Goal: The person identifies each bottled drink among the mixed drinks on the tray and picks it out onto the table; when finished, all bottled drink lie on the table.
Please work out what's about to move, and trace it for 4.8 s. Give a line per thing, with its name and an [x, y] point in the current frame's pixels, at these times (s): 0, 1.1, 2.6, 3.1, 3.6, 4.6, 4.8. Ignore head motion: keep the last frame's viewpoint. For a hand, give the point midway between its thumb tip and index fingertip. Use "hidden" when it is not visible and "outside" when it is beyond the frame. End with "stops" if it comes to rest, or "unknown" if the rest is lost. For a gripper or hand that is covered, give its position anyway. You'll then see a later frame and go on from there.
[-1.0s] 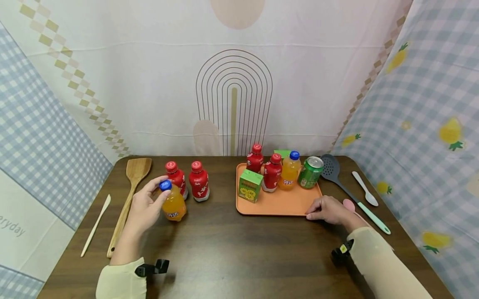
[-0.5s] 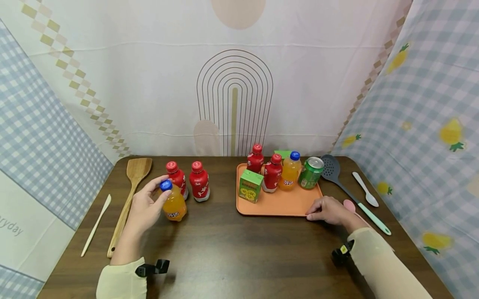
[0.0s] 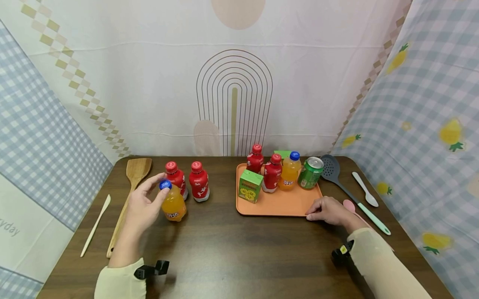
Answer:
orange soda bottle with blue cap: [290, 172] [290, 172] [290, 172] [290, 174] [291, 175] [295, 183] [295, 188]
left hand: [169, 181] [223, 172] [303, 157] [300, 159] [302, 163] [308, 173] [307, 177]

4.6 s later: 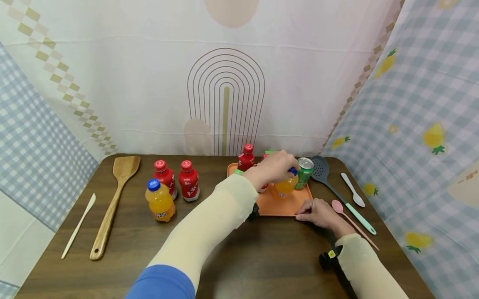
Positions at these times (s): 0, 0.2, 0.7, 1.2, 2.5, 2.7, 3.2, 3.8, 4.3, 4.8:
orange soda bottle with blue cap: [286, 184] [286, 189] [282, 195] [283, 195] [279, 195] [272, 194] [249, 203] [227, 207] [210, 205] [198, 203]
left hand: [298, 174] [298, 177] [294, 180] [293, 179] [288, 180] [280, 180] [254, 185] [230, 189] [213, 187] [203, 185]

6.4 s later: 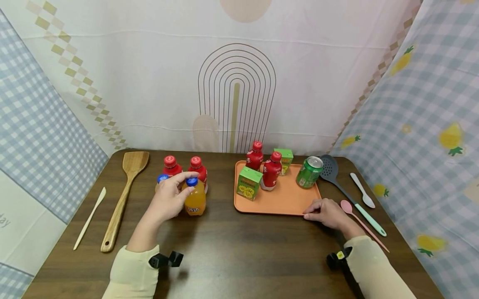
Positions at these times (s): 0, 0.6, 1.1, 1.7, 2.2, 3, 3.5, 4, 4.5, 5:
left hand: [198, 181] [198, 180] [197, 178] [191, 172] [203, 174] [260, 159] [282, 153] stops

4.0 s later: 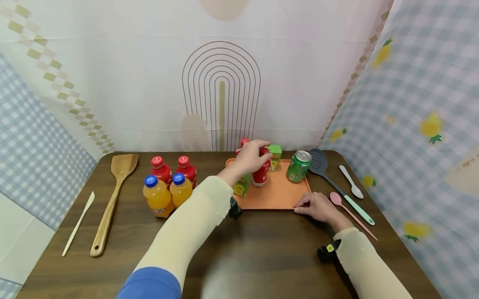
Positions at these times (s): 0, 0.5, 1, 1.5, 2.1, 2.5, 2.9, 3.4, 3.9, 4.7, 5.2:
red drink bottle: [261, 169] [261, 168] [262, 168] [262, 169] [262, 169] [263, 168] [262, 167] [255, 175] [246, 189] [222, 208] [198, 213]
left hand: [273, 149] [272, 151] [272, 150] [272, 151] [270, 151] [270, 150] [267, 151] [255, 158] [243, 173] [220, 193] [198, 198]
right hand: [295, 210] [268, 209] [253, 208] stops

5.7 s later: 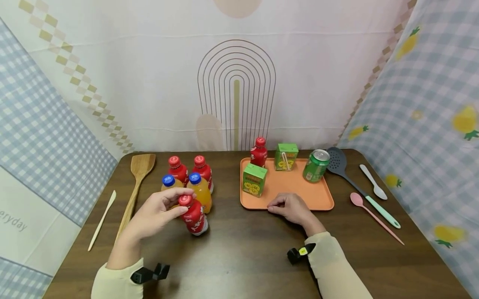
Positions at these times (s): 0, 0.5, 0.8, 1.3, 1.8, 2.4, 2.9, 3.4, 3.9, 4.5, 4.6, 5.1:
red drink bottle: [193, 215] [174, 217] [168, 219] [164, 218] [161, 218] [161, 217] [163, 216] [163, 216] [163, 216] [174, 220] stops
left hand: [193, 201] [176, 201] [170, 203] [165, 203] [163, 202] [164, 202] [165, 203] [166, 203] [165, 199] [163, 194] [165, 196] [203, 200]
right hand: [269, 208] [269, 208] [269, 208] [269, 208] [269, 208] [269, 208] [269, 208] [269, 208] [269, 208] [272, 209] [275, 209] [290, 209]

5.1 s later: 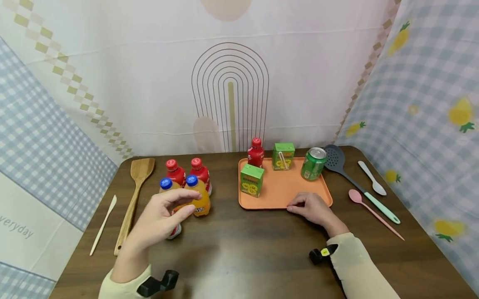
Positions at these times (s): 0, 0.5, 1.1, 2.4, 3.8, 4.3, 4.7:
red drink bottle: [256, 154] [256, 154] [256, 154] [260, 155] [278, 175] [280, 185] [281, 186]
left hand: [199, 201] [250, 177] [261, 140] [264, 141] [286, 156] [289, 165] [290, 167]

